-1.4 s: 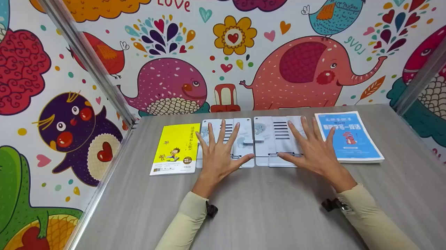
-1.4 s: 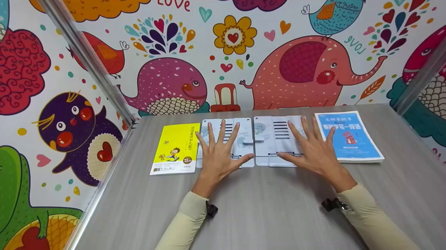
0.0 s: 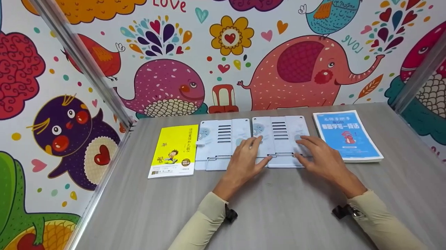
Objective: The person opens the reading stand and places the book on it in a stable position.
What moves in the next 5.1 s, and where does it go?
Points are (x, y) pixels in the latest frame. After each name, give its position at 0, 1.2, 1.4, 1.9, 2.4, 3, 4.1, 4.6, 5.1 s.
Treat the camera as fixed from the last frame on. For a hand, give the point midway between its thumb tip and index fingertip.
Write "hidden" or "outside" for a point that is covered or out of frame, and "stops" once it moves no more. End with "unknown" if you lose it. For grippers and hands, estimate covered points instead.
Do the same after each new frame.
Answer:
pale blue folding reading stand: (280, 140) (280, 140) (281, 140) (281, 140) (281, 140) (281, 140) (282, 138) (284, 133) (285, 132)
left hand: (267, 150) (268, 167) (269, 168) (270, 168) (269, 168) (256, 145) (258, 141) (255, 135) (254, 133)
right hand: (296, 153) (301, 168) (302, 169) (302, 169) (302, 169) (309, 143) (310, 136) (315, 133) (316, 134)

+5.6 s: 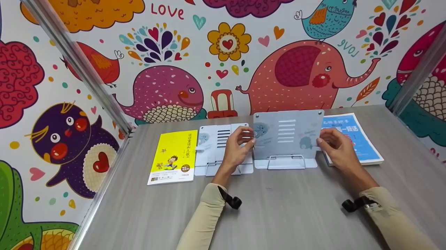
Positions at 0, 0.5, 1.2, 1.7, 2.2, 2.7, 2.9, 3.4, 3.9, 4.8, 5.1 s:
pale blue folding reading stand: (286, 137) (288, 140) (290, 148) (286, 146) (282, 146) (280, 145) (279, 146) (278, 147) (277, 148) (269, 144) (269, 143)
left hand: (254, 138) (255, 141) (255, 151) (253, 146) (253, 143) (259, 144) (260, 142) (289, 150) (288, 155) (262, 143) (258, 141)
right hand: (318, 139) (321, 145) (323, 156) (321, 160) (317, 165) (308, 170) (304, 172) (298, 175) (300, 162) (288, 165) (291, 163)

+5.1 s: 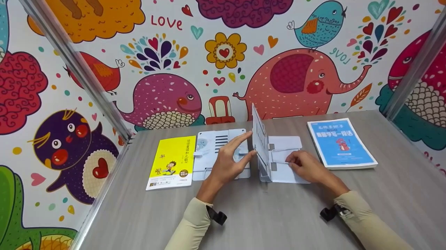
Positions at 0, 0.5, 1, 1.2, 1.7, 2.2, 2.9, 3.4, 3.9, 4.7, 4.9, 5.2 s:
pale blue folding reading stand: (266, 148) (265, 146) (273, 144) (277, 145) (283, 143) (284, 143) (282, 145) (282, 146) (284, 146) stops
left hand: (254, 146) (253, 142) (268, 144) (273, 145) (286, 152) (280, 150) (262, 152) stops
right hand: (288, 168) (287, 165) (287, 165) (285, 166) (285, 166) (282, 166) (269, 167) (273, 168) (279, 168) (290, 169) (294, 171) (298, 171)

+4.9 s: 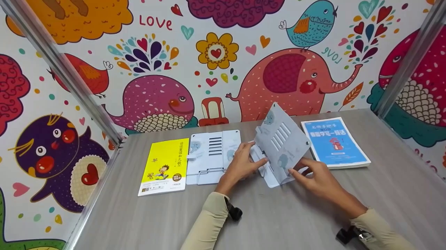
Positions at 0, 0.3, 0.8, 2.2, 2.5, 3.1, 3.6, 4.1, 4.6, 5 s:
pale blue folding reading stand: (280, 144) (281, 143) (279, 142) (279, 137) (276, 135) (278, 134) stops
left hand: (260, 153) (257, 154) (253, 156) (261, 162) (262, 163) (264, 161) (292, 164) (317, 164) (319, 161) (321, 163)
right hand: (289, 172) (293, 172) (299, 167) (308, 143) (305, 138) (310, 136) (351, 140) (350, 144) (352, 146) (356, 146)

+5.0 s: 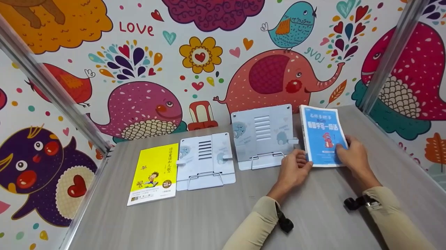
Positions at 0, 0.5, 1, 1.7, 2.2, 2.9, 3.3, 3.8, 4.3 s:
blue book: (324, 136) (326, 135) (317, 134) (285, 133) (275, 128) (269, 126) (268, 129) (269, 133) (265, 131)
left hand: (310, 162) (310, 166) (298, 165) (264, 162) (254, 154) (248, 151) stops
right hand: (342, 142) (344, 138) (334, 136) (308, 138) (298, 132) (290, 130) (290, 133) (292, 137) (287, 137)

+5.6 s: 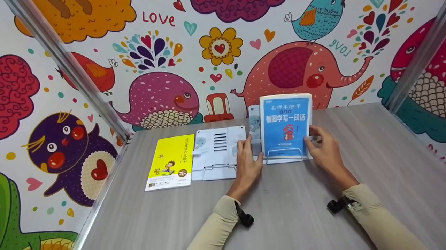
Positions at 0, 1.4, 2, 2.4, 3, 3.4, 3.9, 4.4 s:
left hand: (257, 146) (209, 170) (207, 178) (206, 180) (208, 178) (198, 165) (196, 153) (193, 151)
right hand: (306, 135) (238, 169) (235, 180) (236, 179) (235, 179) (242, 157) stops

